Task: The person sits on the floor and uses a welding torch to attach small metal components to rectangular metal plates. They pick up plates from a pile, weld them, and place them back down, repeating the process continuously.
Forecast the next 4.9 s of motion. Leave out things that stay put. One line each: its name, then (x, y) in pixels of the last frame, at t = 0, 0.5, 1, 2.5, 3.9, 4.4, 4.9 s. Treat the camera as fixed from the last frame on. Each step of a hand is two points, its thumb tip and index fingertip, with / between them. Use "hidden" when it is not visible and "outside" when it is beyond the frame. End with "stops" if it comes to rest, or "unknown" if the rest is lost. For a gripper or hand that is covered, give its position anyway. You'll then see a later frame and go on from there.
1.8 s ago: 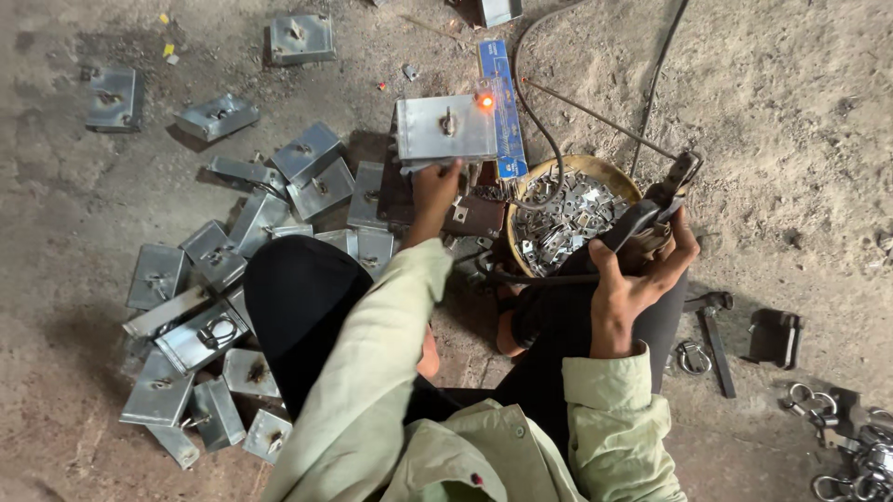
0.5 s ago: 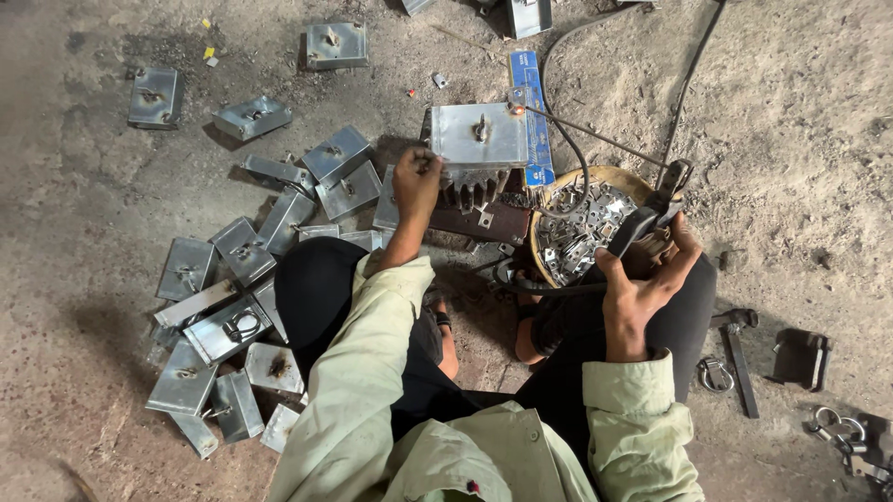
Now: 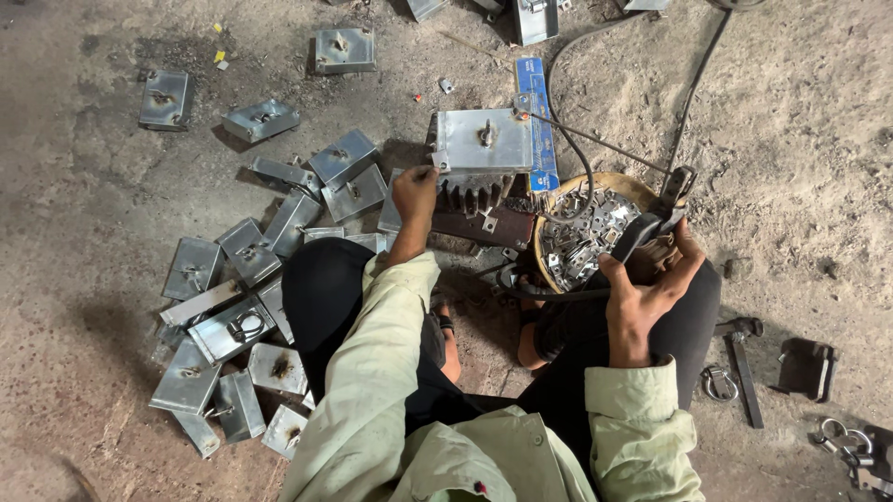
welding electrode holder with rod: (656, 220) (652, 221) (589, 239) (555, 255) (556, 249) (591, 236) (628, 238)
left hand: (437, 170)/(431, 169) (449, 176)/(447, 180) (454, 176)/(455, 178) (449, 176)/(452, 178) (444, 176)/(443, 174) (448, 173)/(450, 180) (451, 168)/(448, 165)
right hand: (605, 254)/(675, 224) (601, 254)/(670, 226) (550, 282)/(614, 243) (523, 291)/(581, 249) (527, 286)/(577, 240) (548, 269)/(617, 237) (643, 253)/(607, 228)

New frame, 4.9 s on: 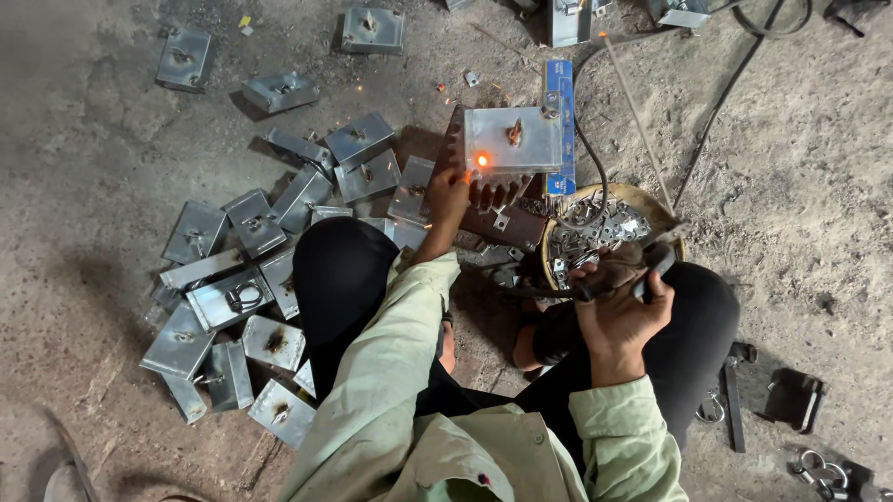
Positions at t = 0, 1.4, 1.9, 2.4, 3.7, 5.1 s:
welding electrode holder with rod: (645, 259) (659, 280) (663, 280) (657, 279) (565, 267) (561, 264)
rectangular metal lock box: (512, 138) (493, 117) (490, 114) (493, 111) (464, 131) (461, 129)
small metal tab with hole: (474, 170) (532, 134) (531, 132) hidden hidden hidden
left hand: (467, 170)/(464, 167) (465, 159)/(460, 161) (478, 155)/(467, 147) (476, 132)/(476, 126) (454, 173)/(454, 163) (455, 169)/(455, 160)
right hand: (659, 275)/(624, 247) (664, 300)/(634, 267) (661, 301)/(638, 271) (657, 300)/(631, 274) (535, 303)/(591, 261) (536, 298)/(587, 249)

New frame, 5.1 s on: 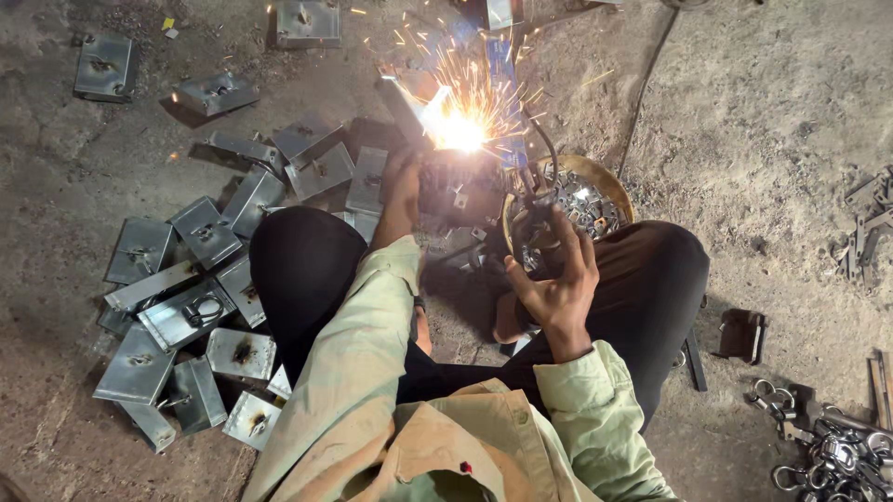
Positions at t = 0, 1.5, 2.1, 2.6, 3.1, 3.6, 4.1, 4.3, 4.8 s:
welding electrode holder with rod: (534, 223) (595, 203) (588, 212) (553, 203) (575, 215) (609, 224) (640, 221) (638, 215) (632, 222)
rectangular metal lock box: hidden hidden (303, 391) (303, 391) (318, 330) (261, 230) (456, 116) (471, 122) (467, 122)
left hand: (417, 153)/(417, 144) outside (239, 404)/(235, 401) (303, 389)/(288, 378) (347, 344)/(337, 341) (269, 215)/(260, 210) (383, 95)/(384, 100) (391, 122)/(381, 123) (432, 247)/(429, 231)
right hand: (514, 259)/(557, 205) (558, 238)/(617, 208) (572, 228)/(593, 203) (544, 226)/(558, 197) (558, 237)/(581, 206) (589, 252)/(609, 219) (603, 249)/(648, 215) (605, 244)/(646, 209) (600, 247)/(636, 216)

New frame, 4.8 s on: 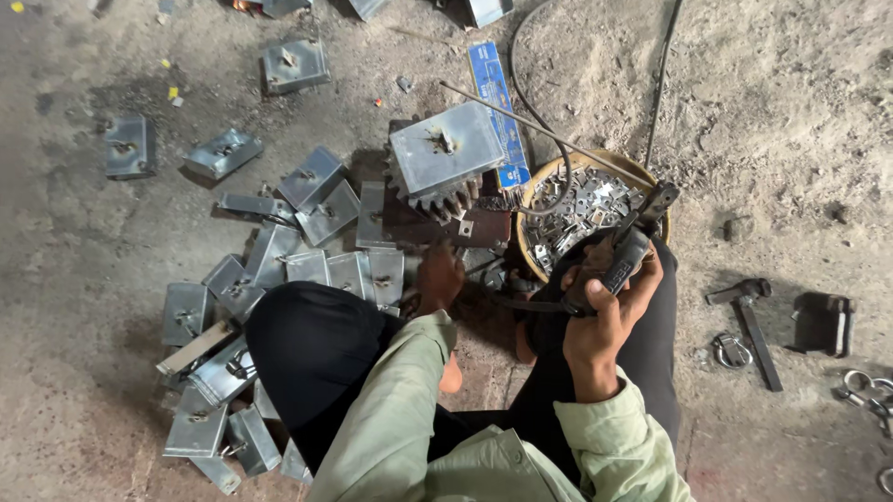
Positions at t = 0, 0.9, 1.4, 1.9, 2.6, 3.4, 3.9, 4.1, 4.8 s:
welding electrode holder with rod: (631, 248) (628, 258) (630, 254) (630, 254) (629, 253) (587, 258) (569, 262) (550, 265) (525, 269)
small metal tab with hole: (466, 227) (463, 225) (461, 225) (463, 231) (441, 211) (413, 184) (422, 186) stops
left hand: (453, 259)/(448, 242) (458, 264)/(468, 233) (462, 262)/(473, 239) (468, 256)/(472, 238) (440, 199)/(446, 195) (424, 172)/(419, 178) (431, 179)/(431, 182) stops
right hand: (592, 285)/(639, 237) (593, 291)/(634, 241) (594, 290)/(635, 242) (593, 287)/(634, 240) (593, 284)/(633, 240) (548, 298)/(606, 250) (531, 298)/(596, 251) (516, 304)/(582, 260) (499, 307)/(557, 265)

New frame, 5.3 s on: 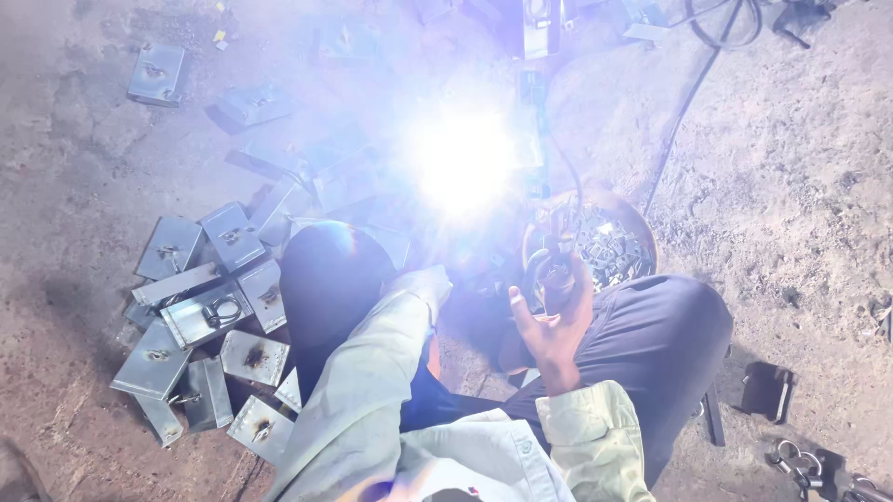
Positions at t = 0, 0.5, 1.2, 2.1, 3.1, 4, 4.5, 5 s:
welding electrode holder with rod: (553, 265) (558, 262) (552, 260) (613, 254) (616, 272) (564, 255) (536, 256) (526, 251)
rectangular metal lock box: (492, 143) (492, 143) (492, 143) (492, 143) (468, 165) (434, 141) stops
small metal tab with hole: hidden hidden hidden (458, 179) (483, 209) hidden hidden hidden
left hand: (457, 180)/(456, 183) (448, 185)/(433, 191) (449, 183)/(448, 187) (450, 181)/(450, 185) (416, 154)/(411, 165) (425, 177)/(428, 175) (431, 175)/(431, 169) (436, 175)/(438, 170)
right hand: (515, 290)/(575, 257) (525, 288)/(586, 252) (521, 286)/(579, 251) (569, 271)/(618, 252) (601, 277)/(605, 267) (532, 294)/(598, 265) (514, 290)/(567, 253) (510, 284)/(550, 242)

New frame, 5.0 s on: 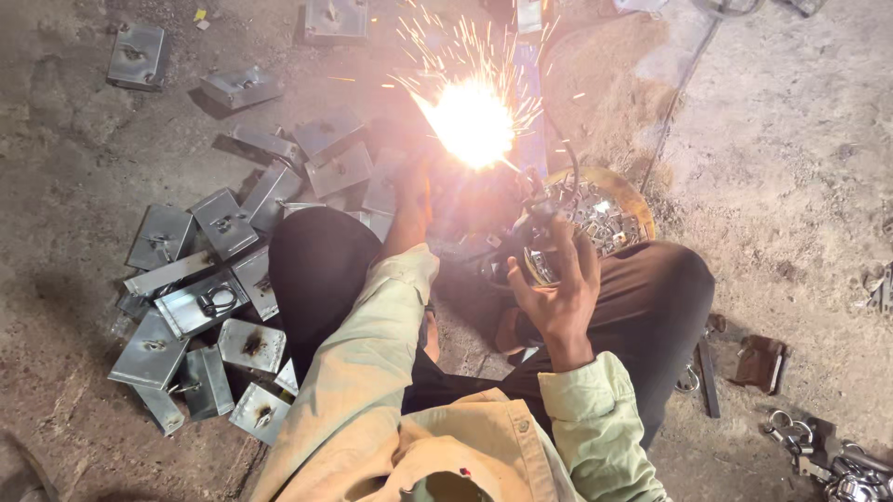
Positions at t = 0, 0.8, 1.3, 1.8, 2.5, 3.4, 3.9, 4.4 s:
welding electrode holder with rod: (533, 226) (545, 223) (587, 213) (620, 218) (600, 221) (583, 222) (560, 224) (549, 226)
rectangular metal lock box: (435, 114) (435, 115) (443, 126) (466, 112) (483, 121) (490, 119) stops
left hand: (434, 151)/(437, 146) (422, 154)/(422, 153) (471, 165)/(470, 161) (429, 151)/(401, 134) (453, 172)/(448, 147) (444, 154)/(439, 160) (448, 159)/(446, 163) (450, 157)/(450, 162)
right hand: (516, 260)/(558, 215) (525, 252)/(560, 216) (551, 246)/(623, 221) (568, 241)/(650, 227) (557, 248)/(630, 226) (546, 254)/(613, 226) (530, 258)/(592, 227) (521, 260)/(581, 227)

